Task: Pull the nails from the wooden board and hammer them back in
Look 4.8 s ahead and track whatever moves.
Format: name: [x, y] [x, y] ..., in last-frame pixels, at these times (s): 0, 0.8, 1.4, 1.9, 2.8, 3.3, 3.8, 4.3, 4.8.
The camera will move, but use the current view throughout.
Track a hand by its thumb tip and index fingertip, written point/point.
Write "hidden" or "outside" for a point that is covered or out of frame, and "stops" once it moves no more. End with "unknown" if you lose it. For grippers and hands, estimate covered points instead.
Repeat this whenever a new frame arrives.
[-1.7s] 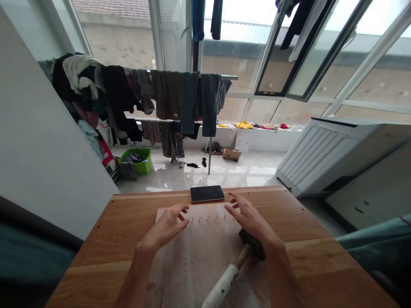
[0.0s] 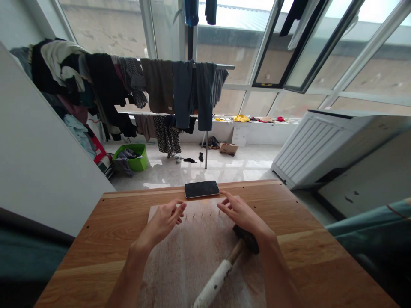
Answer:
bunch of metal nails: [198, 216] [198, 216] [198, 216] [198, 216] [209, 213] [203, 215] [201, 214] [198, 221] [193, 228]
left hand: [185, 203]/[185, 210] [188, 216]/[193, 212] [192, 216]/[196, 215] [195, 214]/[195, 220] [194, 213]/[197, 216] [193, 212]/[197, 215] [192, 212]/[196, 215] [195, 223]/[196, 228] [190, 232]/[190, 238]
right hand: [218, 203]/[216, 194] [218, 202]/[216, 192] [219, 203]/[214, 195] [219, 210]/[216, 211] [212, 212]/[209, 213] [207, 211]/[205, 215] [202, 212]/[202, 216] [205, 215]/[202, 220] [198, 227]/[195, 234]

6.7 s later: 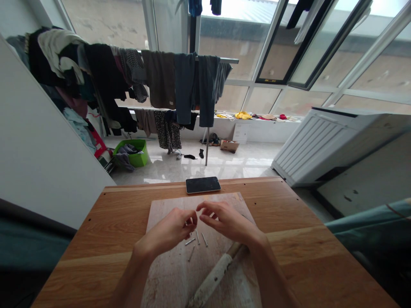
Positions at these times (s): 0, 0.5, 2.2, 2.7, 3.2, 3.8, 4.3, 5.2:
pale wooden board: [201, 248] [201, 248] [206, 253] [153, 262] [142, 267] [151, 264] [215, 256] [211, 250]
left hand: [193, 227]/[193, 232] [192, 229]/[193, 233] outside/[152, 278] outside/[87, 293] outside/[69, 293] [77, 291]/[82, 271] [162, 294]/[164, 280] [218, 253]/[225, 235]
right hand: [201, 217]/[195, 215] [201, 216]/[194, 212] [280, 250]/[274, 243] unknown

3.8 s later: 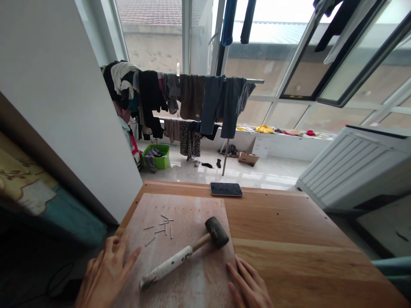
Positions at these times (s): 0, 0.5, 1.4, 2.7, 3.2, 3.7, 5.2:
black mallet with white handle: [193, 248] [193, 248] [193, 248] [287, 255] [272, 248] [247, 240] [256, 248]
pale wooden board: [182, 245] [238, 250] [235, 243] stops
bunch of metal nails: [162, 228] [162, 228] [162, 228] [162, 228] [162, 228] [162, 228] [242, 240]
left hand: [131, 249]/[131, 238] [194, 268]/[194, 258] [241, 249]/[247, 234] [212, 223]/[215, 226] [200, 251]/[207, 256] [215, 258]/[227, 259] [228, 258]/[239, 255]
right hand: [233, 285]/[226, 265] [302, 284]/[294, 269] [290, 278]/[283, 261] [285, 258]/[284, 254] [271, 258]/[267, 244] [252, 256]/[243, 236] [263, 268]/[252, 245]

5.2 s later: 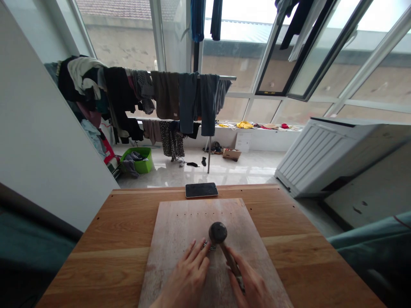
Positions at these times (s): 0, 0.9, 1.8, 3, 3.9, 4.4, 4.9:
black mallet with white handle: [226, 252] [229, 260] [245, 250] [245, 229] [257, 239] [250, 232] [253, 233]
metal nail: hidden hidden hidden [220, 213] [221, 209] [228, 209] [231, 209]
left hand: [199, 268]/[211, 262] [202, 268]/[212, 256] [198, 264]/[213, 255] [218, 213]/[222, 215] [221, 209]/[223, 207] [229, 210]/[232, 210] [231, 210]/[233, 211]
right hand: [234, 271]/[223, 249] [237, 279]/[227, 256] [248, 265]/[241, 244] [247, 235]/[242, 222] [251, 225]/[253, 217] [243, 222]/[241, 215] [245, 221]/[243, 225]

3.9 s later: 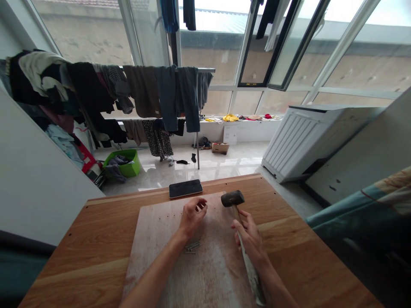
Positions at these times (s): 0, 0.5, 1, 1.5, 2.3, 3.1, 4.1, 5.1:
black mallet with white handle: [240, 231] [234, 225] [235, 227] [239, 233] [233, 238] [233, 234] [231, 232] [232, 235]
metal nail: [205, 206] [213, 204] [215, 204] [216, 208] stops
left hand: [205, 206]/[207, 204] [213, 206]/[216, 205] [215, 206]/[217, 206] [216, 207]/[217, 200] [215, 208]/[218, 199] [215, 208]/[217, 198] [215, 209]/[216, 199] [218, 209]/[216, 196]
right hand: [233, 219]/[236, 210] [226, 217]/[226, 209] [227, 215]/[227, 219] [233, 217]/[230, 215] [227, 220]/[225, 222] stops

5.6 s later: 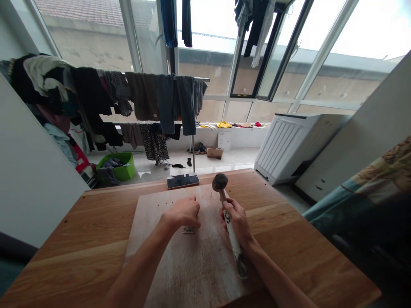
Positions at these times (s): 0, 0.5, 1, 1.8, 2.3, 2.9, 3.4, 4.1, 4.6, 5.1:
black mallet with white handle: [227, 216] [228, 216] [224, 217] [222, 218] [221, 218] [220, 220] [224, 220] [229, 225] stops
metal nail: hidden [201, 190] [202, 193] stops
left hand: [196, 225]/[194, 221] [202, 189]/[203, 187] [204, 191]/[205, 191] [203, 195]/[205, 189] [203, 195]/[205, 188] [202, 196]/[205, 190] [206, 194]/[205, 187] [198, 185]/[200, 185] [195, 227]/[190, 223] [189, 223]/[191, 227]
right hand: [223, 199]/[222, 202] [222, 207]/[220, 201] [216, 208]/[215, 203] [213, 210]/[213, 210] [213, 211]/[208, 204] [212, 212]/[207, 204] [216, 208]/[214, 204] [218, 219]/[224, 223] [216, 214]/[216, 217] [216, 213]/[217, 217]

